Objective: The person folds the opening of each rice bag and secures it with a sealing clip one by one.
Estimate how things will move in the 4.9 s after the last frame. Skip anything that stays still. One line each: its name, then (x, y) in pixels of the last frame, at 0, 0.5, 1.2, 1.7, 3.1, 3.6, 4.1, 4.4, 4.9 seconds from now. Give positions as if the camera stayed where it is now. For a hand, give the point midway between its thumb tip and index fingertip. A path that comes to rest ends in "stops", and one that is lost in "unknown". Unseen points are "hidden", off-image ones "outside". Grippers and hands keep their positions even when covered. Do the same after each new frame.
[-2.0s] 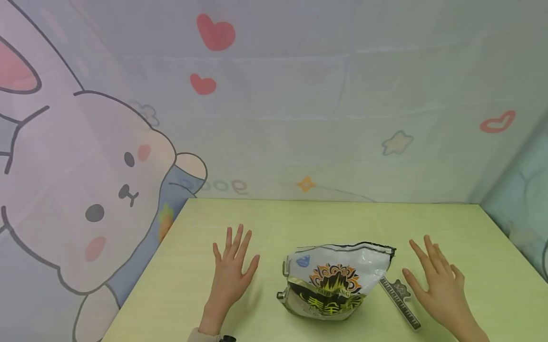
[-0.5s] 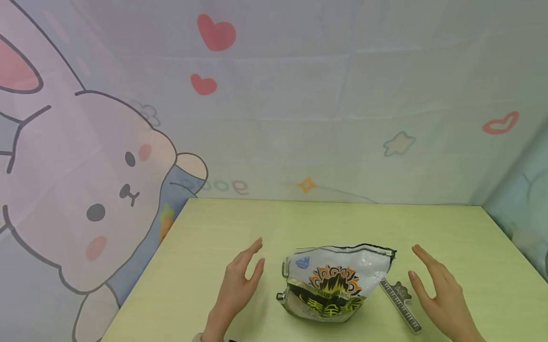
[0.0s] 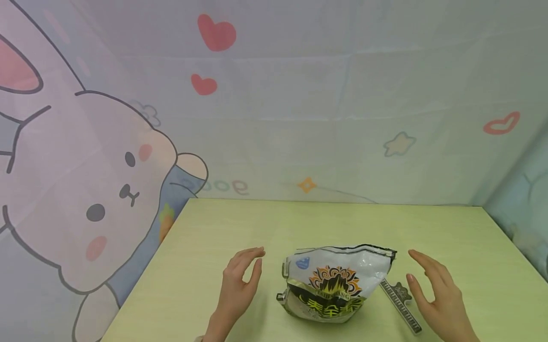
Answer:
left hand: (263, 250) (267, 252) (273, 254) (275, 254) (282, 260) (283, 263) stops
right hand: (398, 257) (397, 255) (391, 249) (387, 251) (355, 260) (349, 259) (341, 258) (336, 258) (325, 258)

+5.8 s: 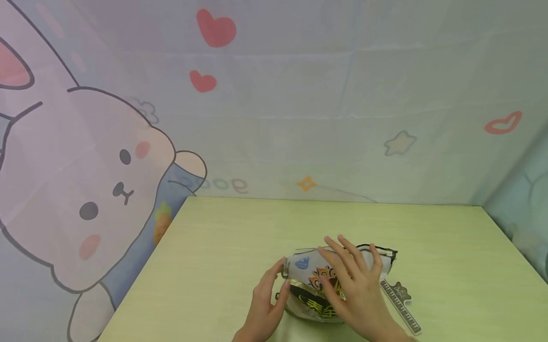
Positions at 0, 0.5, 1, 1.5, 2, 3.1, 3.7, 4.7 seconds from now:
right hand: (314, 256) (311, 255) (308, 253) (305, 251) (303, 248) (307, 249) (309, 251) (311, 252)

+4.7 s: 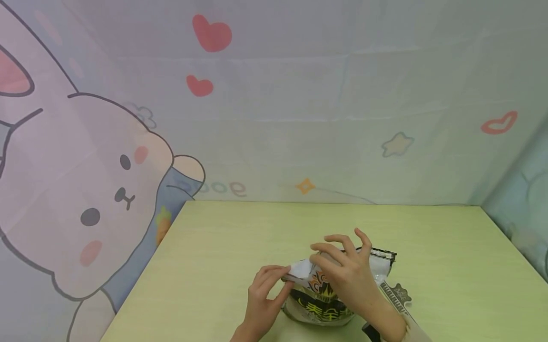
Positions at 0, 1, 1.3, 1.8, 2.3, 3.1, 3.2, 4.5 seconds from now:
left hand: (289, 268) (289, 265) (291, 266) (291, 266) (293, 265) (301, 262) (300, 262) (305, 263)

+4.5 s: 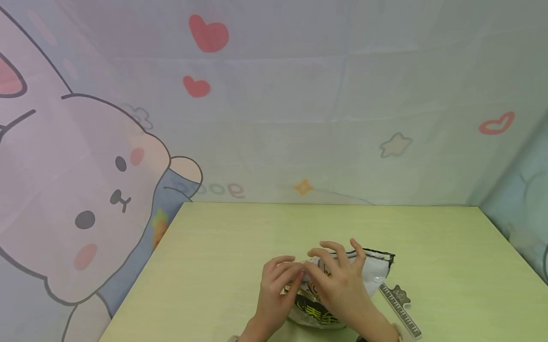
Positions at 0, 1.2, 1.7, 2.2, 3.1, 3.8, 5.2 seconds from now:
left hand: (302, 265) (300, 267) (294, 269) (292, 270) (286, 269) stops
right hand: (302, 263) (304, 263) (307, 257) (309, 257) (315, 256) (316, 256) (319, 265)

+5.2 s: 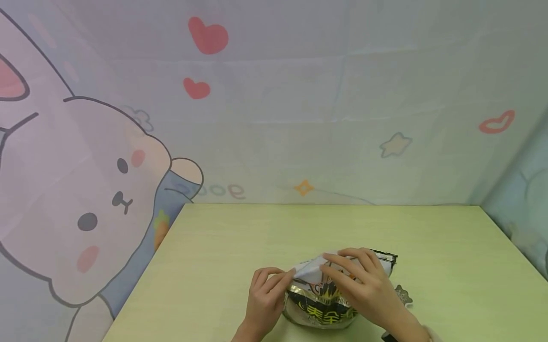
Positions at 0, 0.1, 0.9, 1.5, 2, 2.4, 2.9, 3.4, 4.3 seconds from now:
right hand: (321, 265) (322, 266) (329, 271) (339, 278) (347, 285) (357, 291) (363, 296) (370, 299) (375, 301)

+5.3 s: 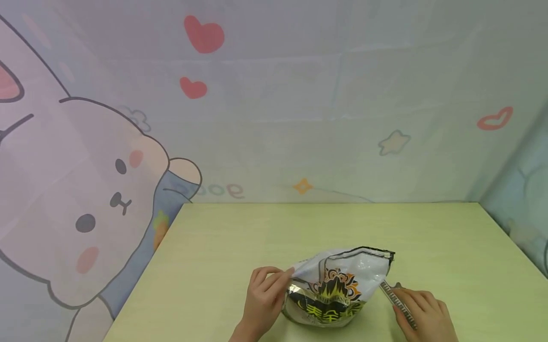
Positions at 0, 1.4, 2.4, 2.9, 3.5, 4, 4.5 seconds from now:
right hand: (382, 288) (388, 290) (388, 287) (390, 288) (394, 292) (399, 291) (399, 293)

